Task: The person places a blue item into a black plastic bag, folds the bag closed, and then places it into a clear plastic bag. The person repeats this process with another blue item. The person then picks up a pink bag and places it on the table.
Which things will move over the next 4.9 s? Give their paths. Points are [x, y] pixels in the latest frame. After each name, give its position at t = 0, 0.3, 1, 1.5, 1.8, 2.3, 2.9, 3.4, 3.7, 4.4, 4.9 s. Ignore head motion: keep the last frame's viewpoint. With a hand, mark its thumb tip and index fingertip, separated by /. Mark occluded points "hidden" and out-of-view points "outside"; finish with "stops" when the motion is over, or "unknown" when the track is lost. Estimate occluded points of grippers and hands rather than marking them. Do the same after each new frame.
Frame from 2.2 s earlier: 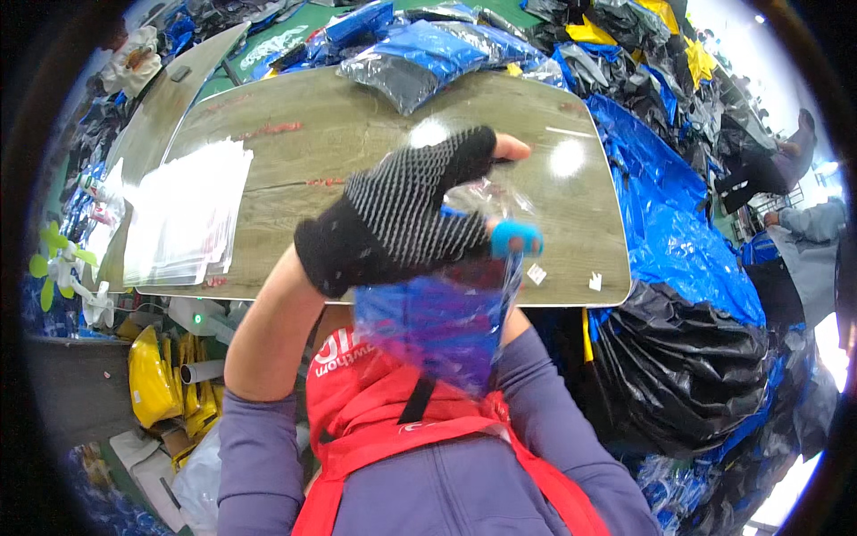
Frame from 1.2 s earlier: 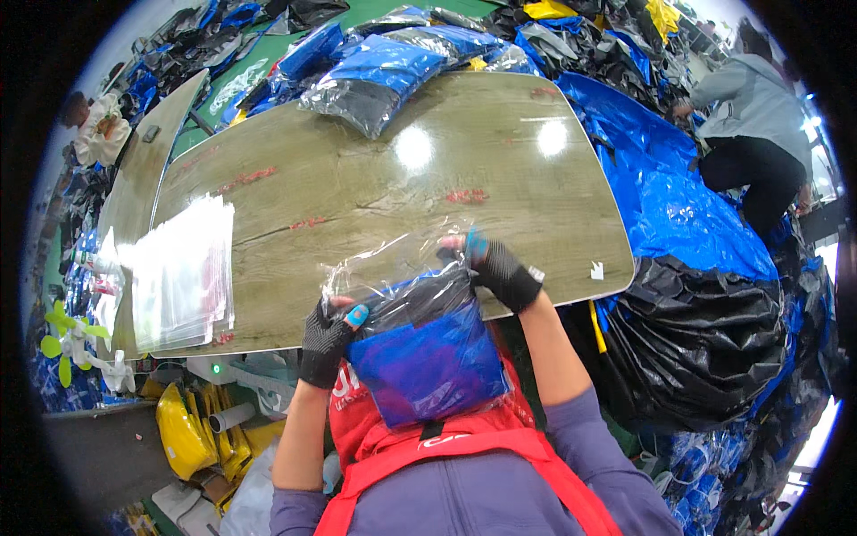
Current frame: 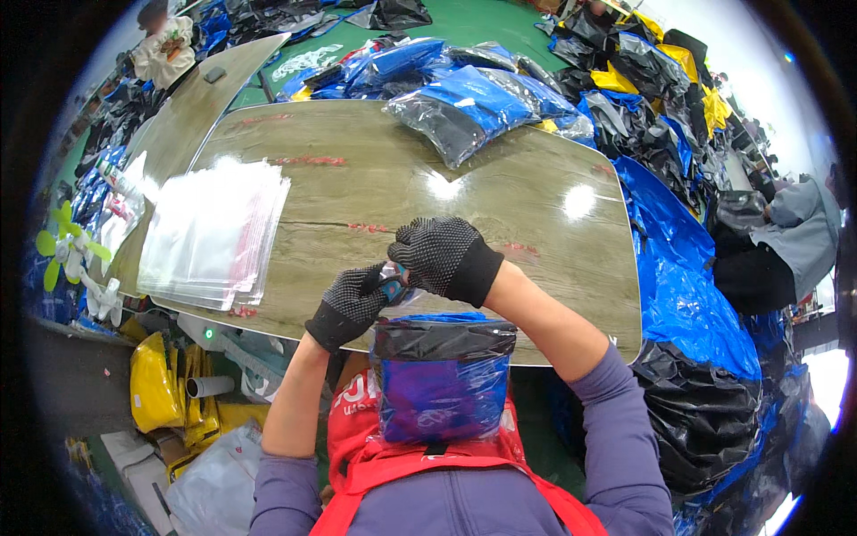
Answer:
folded blue and black bag in clear wrapper: [442, 375] [440, 377] [439, 385] [516, 141] [491, 74] [529, 87] stops
folded blue and black bag in clear wrapper: [462, 114] [462, 114] [462, 114] [462, 114] [430, 45] [453, 67] [453, 67] hidden hidden hidden hidden
blue and black tarp bag: [690, 335] [690, 335] [690, 335] [690, 335] [690, 335] [691, 343] [728, 302] [494, 281] [463, 284] [453, 273] [452, 251]
thin peel-off plastic strip: [396, 275] [435, 269] [523, 258] [523, 258] [523, 258] [523, 258] [523, 258] hidden hidden hidden hidden
left hand: [395, 287]/[401, 273] [361, 260]/[376, 265] [390, 346]/[363, 300] [441, 201]/[432, 143] [435, 100]/[447, 75] [433, 95]/[436, 72] [428, 272]/[434, 251] [278, 201]/[284, 191] [221, 229]/[225, 217] [466, 254]/[492, 229] [512, 270]/[531, 249]
right hand: [419, 264]/[420, 255] [558, 187]/[560, 183] [484, 376]/[487, 335] [497, 189]/[556, 158] [480, 104]/[513, 74] [621, 246]/[633, 244] [678, 262]/[681, 254] [474, 444]/[451, 418] [603, 228]/[608, 227] [594, 256]/[583, 262] [632, 274]/[631, 300]

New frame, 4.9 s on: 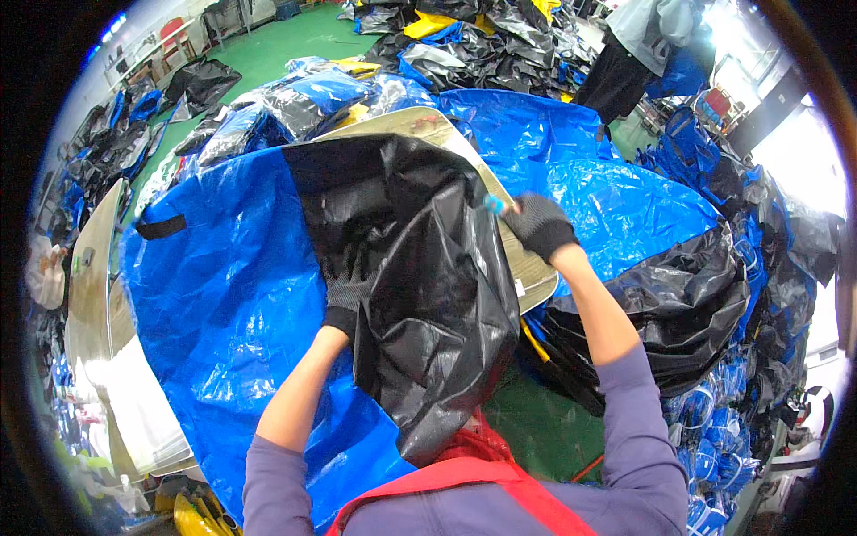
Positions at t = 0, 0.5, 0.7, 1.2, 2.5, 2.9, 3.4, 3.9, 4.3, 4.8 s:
blue and black tarp bag: [315, 301] [348, 317] [346, 321] [355, 345] [314, 329] [308, 331] [339, 323] [349, 337] [353, 332] [338, 320]
left hand: [382, 278]/[387, 249] [426, 312]/[439, 279] [433, 422]/[419, 389] [265, 450]/[253, 440] [217, 306]/[191, 288] [412, 327]/[410, 292] [427, 310]/[428, 267] [436, 343]/[435, 316] [415, 449]/[421, 432] [191, 296]/[199, 291]
right hand: [490, 213]/[511, 235] [512, 274]/[525, 243] [401, 276]/[386, 229] [425, 261]/[417, 203] [484, 273]/[502, 263] [438, 292]/[448, 284] [523, 284]/[531, 244] [427, 285]/[413, 243] [403, 249]/[393, 208] [387, 259]/[373, 215]

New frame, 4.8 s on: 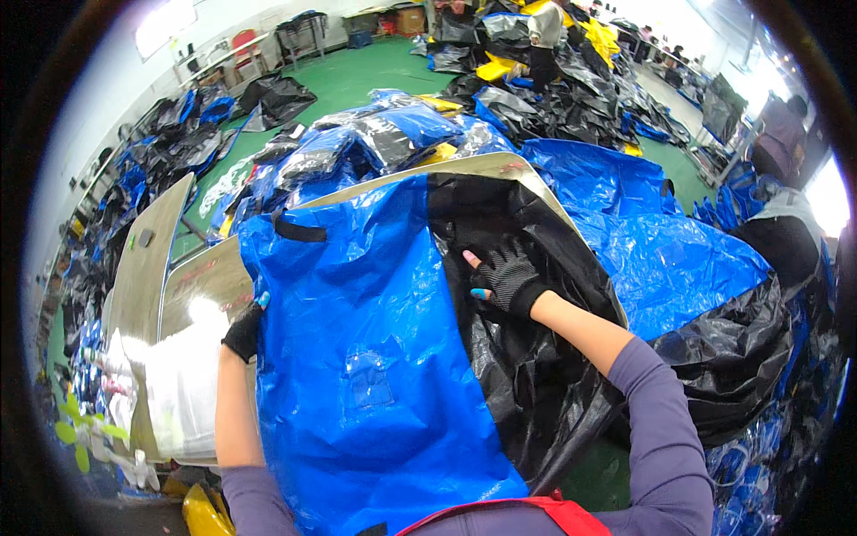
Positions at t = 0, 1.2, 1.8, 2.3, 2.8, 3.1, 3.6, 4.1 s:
blue and black tarp bag: [422, 348] [430, 386] [432, 390] [438, 379] [462, 383] [470, 357] [436, 343] [432, 349]
left hand: [263, 300]/[269, 298] [220, 294]/[218, 274] [286, 374]/[276, 357] [249, 331]/[241, 317] [470, 357]/[477, 322] [524, 374]/[537, 333] [286, 438]/[293, 418] [275, 415]/[250, 395]
right hand: [473, 296]/[465, 253] [505, 343]/[479, 346] [497, 310]/[490, 271] [512, 296]/[511, 258] [570, 411]/[550, 363] [583, 405]/[584, 398] [538, 321]/[537, 314] [535, 342]/[545, 329]

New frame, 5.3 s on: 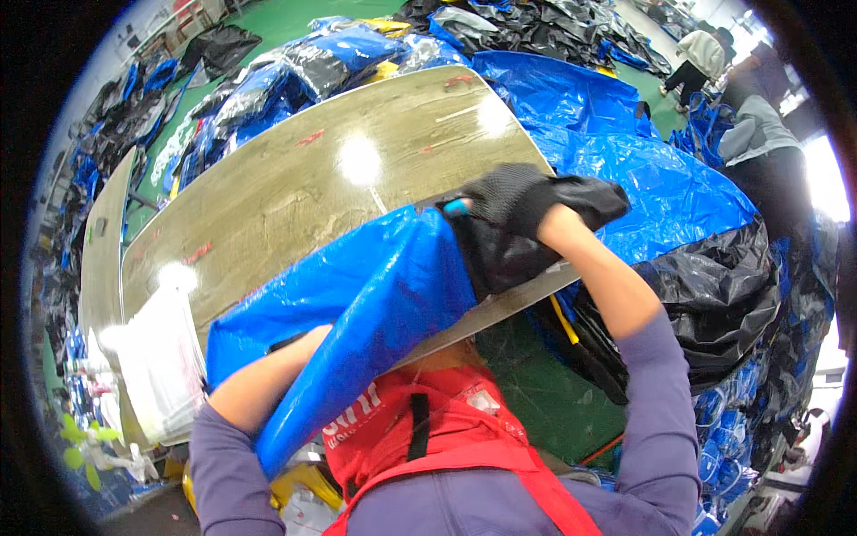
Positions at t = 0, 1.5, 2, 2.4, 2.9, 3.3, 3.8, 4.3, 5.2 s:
blue and black tarp bag: [402, 288] [407, 281] [350, 306] [331, 327] [337, 328] [349, 332] [388, 290] [391, 290] [387, 277]
left hand: [400, 325]/[418, 322] [494, 270]/[474, 216] [485, 267]/[482, 236] [387, 302]/[378, 264] [256, 355]/[212, 344] [274, 433]/[264, 416] [432, 244]/[406, 231] [408, 251]/[410, 214] [197, 339]/[189, 340]
right hand: [453, 222]/[470, 210] [545, 201]/[551, 177] [467, 275]/[464, 233] [401, 295]/[399, 241] [350, 308]/[349, 248] [331, 348]/[309, 325] [369, 350]/[353, 341] [423, 323]/[424, 258] [430, 262]/[427, 248]

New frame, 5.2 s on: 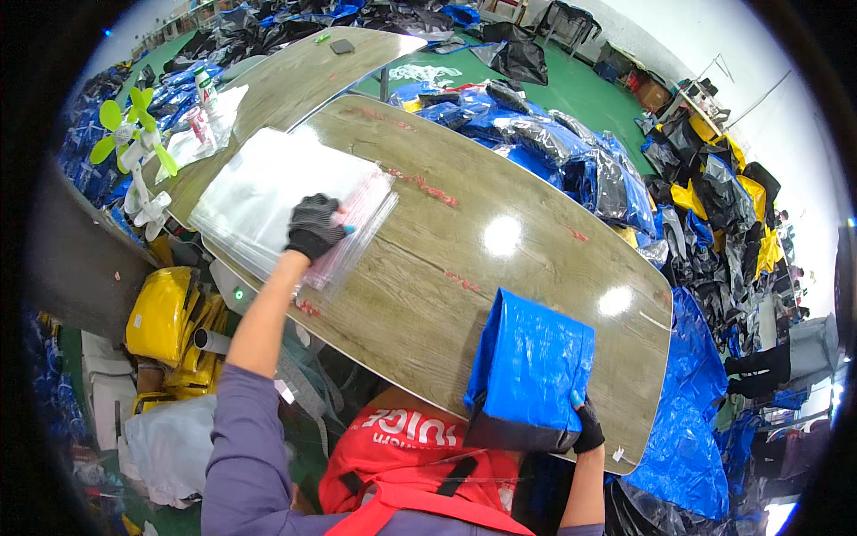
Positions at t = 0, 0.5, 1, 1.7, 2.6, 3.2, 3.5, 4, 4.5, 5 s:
blue and black tarp bag: [532, 368] [543, 377] [457, 420] [452, 430] [462, 440] [464, 442] [469, 449] [474, 455] [479, 455] [492, 462]
clear plastic bag with white label: [295, 201] [383, 253] [467, 318] [519, 318] [510, 324] [525, 335] [533, 346] [517, 381] [527, 389] [525, 401]
left hand: [354, 234]/[346, 224] [437, 304]/[429, 297] [463, 364]/[468, 358] [451, 390]/[466, 371] [434, 364]/[430, 355] [457, 380]/[448, 358] [444, 404]/[438, 384] [448, 422]/[449, 403] [430, 487]/[416, 450] [465, 469]/[468, 430]
right hand: [574, 391]/[568, 377] [588, 401]/[585, 380] [515, 423]/[514, 403] [522, 418]/[515, 406] [536, 425]/[535, 421] [527, 446]/[524, 438] [529, 445]/[541, 418] [505, 480]/[504, 462] [509, 502]/[511, 484] [540, 483]/[538, 454]

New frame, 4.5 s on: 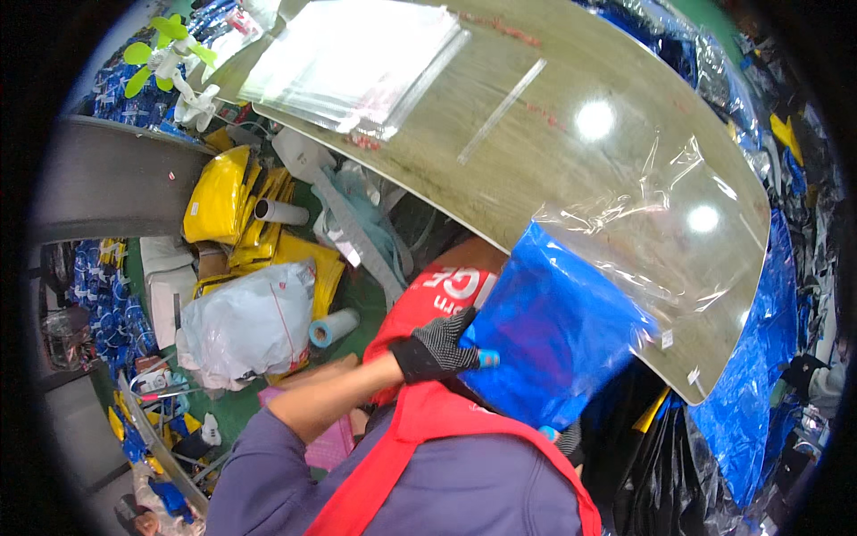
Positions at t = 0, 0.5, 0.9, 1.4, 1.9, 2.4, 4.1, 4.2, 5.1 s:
blue and black tarp bag: [552, 332] [565, 342] [564, 337] [558, 335] [528, 321] [526, 322] [638, 242] [634, 247] [546, 332]
clear plastic bag with white label: [616, 261] [614, 272] [616, 261] [605, 267] [561, 249] [567, 262] [669, 211] [667, 218] [567, 297]
left hand: [489, 362]/[482, 316] [533, 342]/[544, 297] [530, 352]/[550, 304] [518, 307]/[516, 283] [472, 365]/[474, 298] [509, 277]/[512, 243] [642, 152]/[628, 135] [631, 171]/[617, 151] [485, 279]/[487, 278]
right hand: [572, 400]/[579, 378] [612, 383]/[614, 347] [618, 377]/[618, 347] [629, 366]/[622, 340] [541, 398]/[566, 359] [538, 401]/[550, 359] [727, 234]/[732, 238] [708, 245]/[714, 249] [583, 361]/[579, 331]

